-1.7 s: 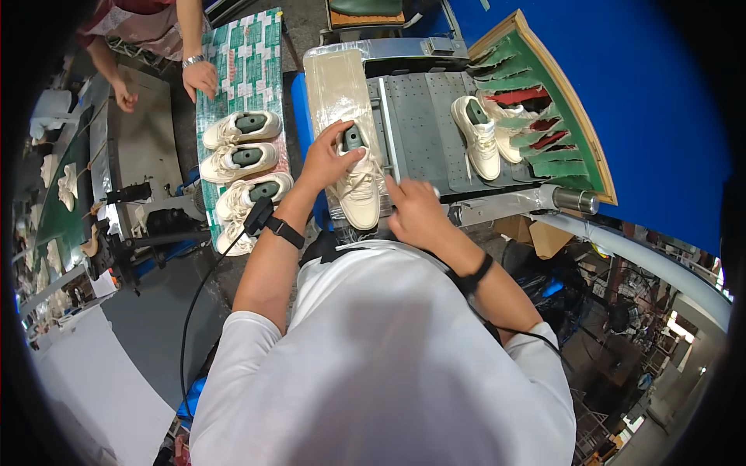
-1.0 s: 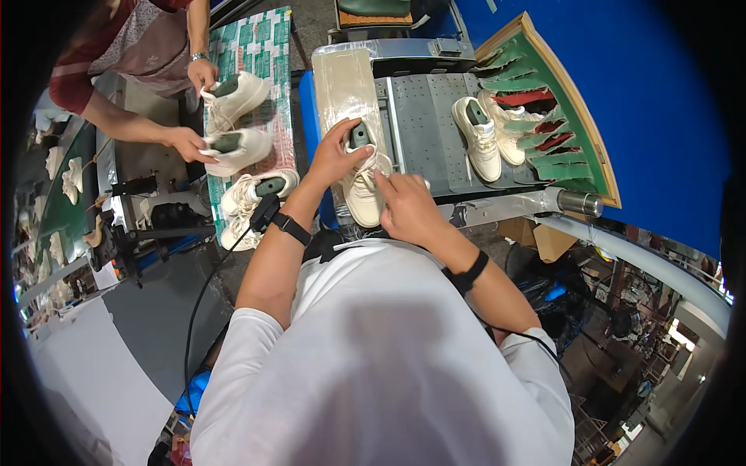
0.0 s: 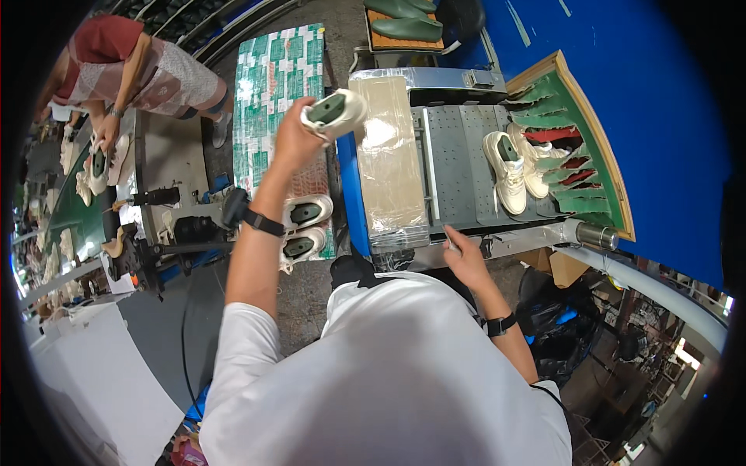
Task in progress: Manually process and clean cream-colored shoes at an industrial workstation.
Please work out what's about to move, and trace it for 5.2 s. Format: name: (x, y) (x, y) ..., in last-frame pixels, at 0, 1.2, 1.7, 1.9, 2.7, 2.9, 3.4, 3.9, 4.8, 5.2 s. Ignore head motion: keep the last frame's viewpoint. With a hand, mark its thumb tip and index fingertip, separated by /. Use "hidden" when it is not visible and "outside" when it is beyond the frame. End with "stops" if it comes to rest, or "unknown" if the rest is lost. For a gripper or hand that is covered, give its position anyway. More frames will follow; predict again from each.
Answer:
cream sneaker with green last: (333, 115) (282, 137) stops
cream sneaker with green last: (505, 171) (478, 179) (403, 200) (401, 200) (403, 202) (403, 202) (403, 203) (400, 202) (397, 196) (316, 142)
white-handled metal lace pick: (449, 242) (471, 293) (426, 238) hidden hidden hidden (449, 260) (424, 230) (425, 239) (441, 250)
left hand: (333, 136)/(315, 103) (463, 169)/(459, 169) (384, 204)/(376, 192) (355, 169)/(342, 149) (410, 179)/(402, 151) (408, 177)/(400, 151) (407, 174)/(401, 149) (406, 174)/(400, 150) (402, 183)/(383, 163) (307, 168)/(313, 127)
right hand: (447, 252)/(447, 228) (470, 299)/(466, 282) (422, 249)/(416, 218) (413, 232)/(409, 196) (429, 227)/(420, 195) (434, 235)/(427, 201) (448, 261)/(439, 230) (423, 239)/(412, 209) (429, 242)/(425, 227) (452, 245)/(450, 230)

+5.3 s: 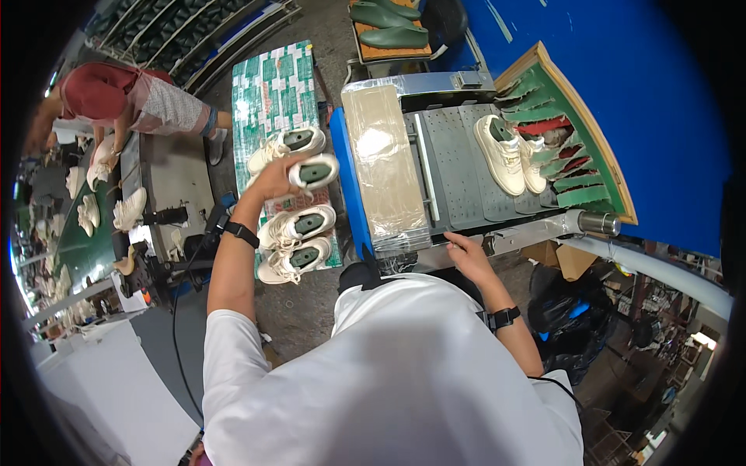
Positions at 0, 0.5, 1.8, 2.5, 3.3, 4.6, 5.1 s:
cream sneaker with green last: (305, 175) (292, 190) stops
cream sneaker with green last: (501, 155) (501, 155) (400, 205) (393, 206) stops
white-handled metal lace pick: (447, 253) (465, 264) (445, 250) (441, 207) (402, 255) hidden (427, 215)
left hand: (296, 195)/(302, 157) (431, 163)/(410, 138) (400, 209)/(397, 197) (353, 172)/(355, 170) (394, 182)/(390, 155) (402, 183)/(391, 153) (382, 187)/(365, 167)
right hand: (450, 249)/(446, 234) (460, 267)/(458, 252) (444, 235)/(435, 227) (411, 236)/(401, 202) (402, 261)/(386, 243) (407, 234)/(398, 205) (423, 217)/(427, 202)

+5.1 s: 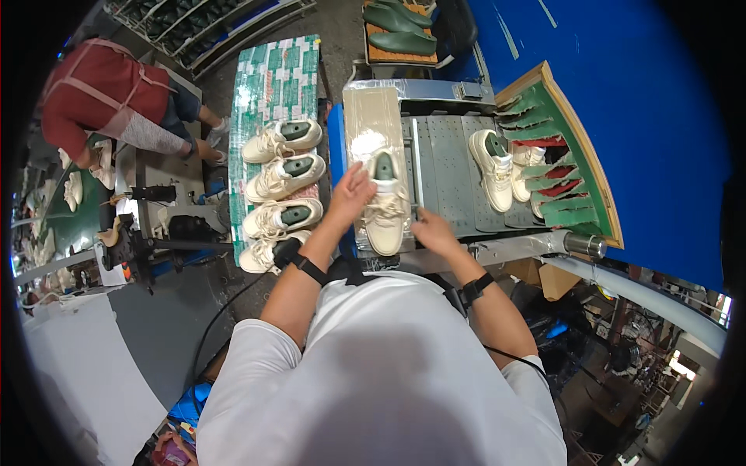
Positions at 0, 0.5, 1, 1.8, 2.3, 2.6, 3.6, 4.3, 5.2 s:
cream sneaker with green last: (281, 140) (281, 140) (281, 140) (303, 150) (306, 147) (306, 147) (306, 147) hidden hidden
cream sneaker with green last: (385, 204) (373, 200) (282, 87) (288, 61) stops
cream sneaker with green last: (492, 169) (492, 169) (492, 169) (492, 169) (482, 164) (475, 167) (389, 205) stops
white-handled metal lace pick: (416, 219) (404, 227) hidden hidden (460, 278) (471, 290) (432, 210) (411, 226) (394, 231)
left hand: (375, 185)/(361, 164) (380, 190)/(356, 172) (282, 95)/(289, 66) (287, 167)/(299, 144) (500, 170)/(470, 156) (481, 163)/(466, 155) (388, 177)/(381, 145) (397, 183)/(382, 172) (398, 180)/(381, 170)
right hand: (412, 221)/(418, 207) (404, 237)/(398, 212) (452, 288)/(451, 272) (444, 279)/(443, 263) (459, 286)/(456, 271) (468, 293)/(469, 277) (396, 230)/(391, 196) (410, 229)/(413, 196) (398, 235)/(392, 211)

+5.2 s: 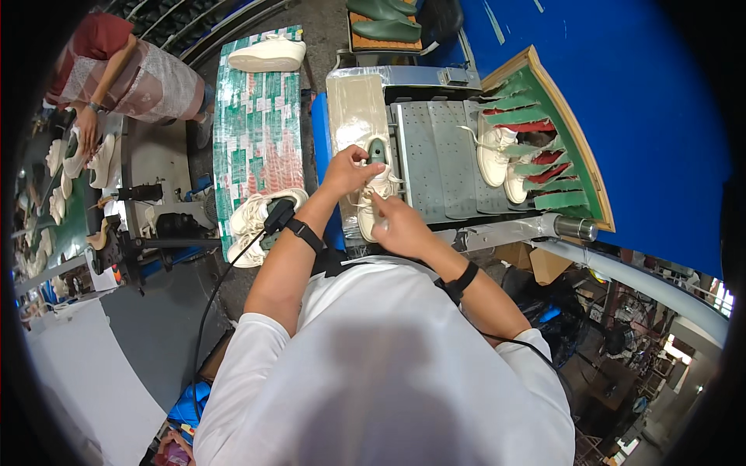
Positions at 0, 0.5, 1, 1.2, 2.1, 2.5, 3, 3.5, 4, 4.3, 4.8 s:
cream sneaker with green last: (268, 55) (268, 55) (268, 55) (268, 55) (267, 67) (273, 77) (265, 72) stops
cream sneaker with green last: (374, 189) (381, 185) (351, 188) (326, 148) (264, 101) stops
cream sneaker with green last: (493, 151) (493, 151) (493, 151) (493, 151) (493, 151) (493, 151) (493, 151) (460, 145) (375, 189) (371, 191) (369, 197)
white-handled metal lace pick: (380, 218) (427, 222) (412, 161) (385, 122) (366, 123) (368, 122) (470, 182) (489, 274) (433, 234) (408, 215) (403, 218)
left hand: (382, 167)/(365, 158) (397, 186)/(360, 156) (348, 178)/(341, 174) (328, 147)/(309, 136) (272, 65)/(260, 43) (246, 88)/(243, 69) (424, 149)/(406, 124) (469, 151)/(457, 130) (388, 200)/(366, 169) (360, 201)/(350, 197) (380, 173)/(375, 143)
right hand: (384, 222)/(377, 199) (425, 201)/(423, 191) (404, 167)/(407, 153) (381, 133)/(381, 112) (362, 125)/(364, 109) (364, 129)/(362, 107) (461, 177)/(463, 172) (502, 262)/(486, 261) (440, 221)/(426, 210) (396, 223)/(399, 193) (377, 225)/(375, 187)

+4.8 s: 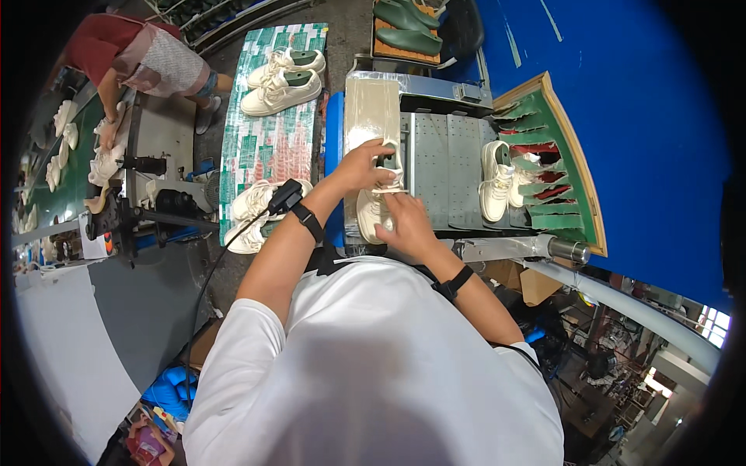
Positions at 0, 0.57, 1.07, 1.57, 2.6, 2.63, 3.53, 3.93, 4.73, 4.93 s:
cream sneaker with green last: (377, 198) (381, 198) (382, 196) (382, 193) (340, 133) (332, 125) (281, 124) stops
cream sneaker with green last: (495, 181) (495, 181) (495, 181) (495, 181) (495, 181) (495, 181) (482, 174) (411, 187) (385, 196) (388, 189)
white-handled metal lace pick: (408, 222) (403, 225) (405, 222) (389, 231) (411, 208) (415, 210) (442, 240) (453, 253) (422, 202) (423, 201)
left hand: (390, 176)/(389, 147) (394, 181)/(394, 156) (392, 178)/(391, 153) (392, 180)/(392, 155) (344, 145)/(327, 120) (339, 140)/(323, 111) (488, 186)/(468, 169) (411, 191)/(401, 181) (393, 175)/(392, 146) (394, 175)/(395, 155)
right hand: (381, 225)/(384, 188) (398, 226)/(404, 191) (402, 232)/(410, 198) (387, 231)/(390, 198) (410, 218)/(411, 203) (416, 219)/(416, 206) (467, 294)/(466, 282) (454, 254)/(452, 240) (389, 221)/(387, 186) (384, 220)/(384, 187)

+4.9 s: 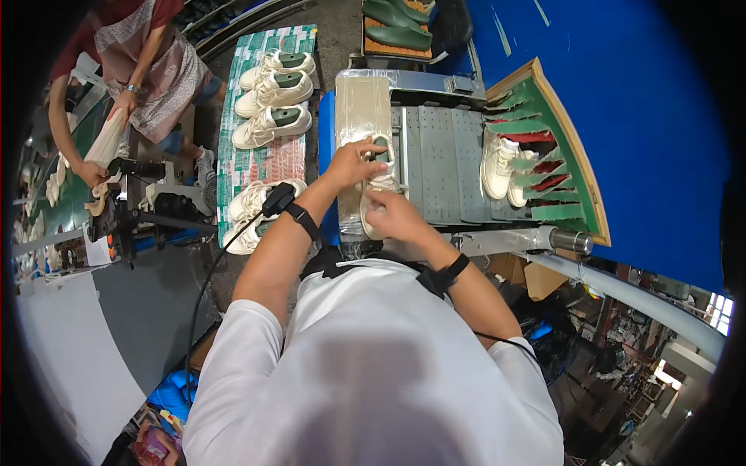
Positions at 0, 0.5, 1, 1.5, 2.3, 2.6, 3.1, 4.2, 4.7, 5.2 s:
cream sneaker with green last: (378, 183) (374, 186) (378, 187) (375, 188) (377, 187) (377, 188) (366, 183) (273, 155) stops
cream sneaker with green last: (498, 167) (498, 167) (498, 167) (498, 167) (498, 167) (498, 167) (498, 167) (498, 167) (481, 148) (387, 183)
white-handled metal lace pick: (414, 193) (415, 191) (391, 225) (398, 228) (415, 207) (422, 198) (413, 202) (427, 246) (465, 273) (414, 220)
left hand: (384, 168)/(384, 149) (382, 166)/(382, 148) (379, 167)/(377, 151) (386, 167)/(376, 150) (386, 168)/(376, 151) (388, 170)/(378, 153) (351, 164)/(333, 140) (394, 167)/(381, 139) (468, 154)/(447, 132) (380, 204)/(359, 175)
right hand: (375, 214)/(373, 181) (380, 211)/(374, 180) (382, 235)/(373, 209) (400, 230)/(399, 194) (406, 230)/(405, 197) (388, 219)/(383, 187) (410, 210)/(412, 184) (423, 251)/(423, 237) (465, 280)/(465, 266) (415, 228)/(411, 205)

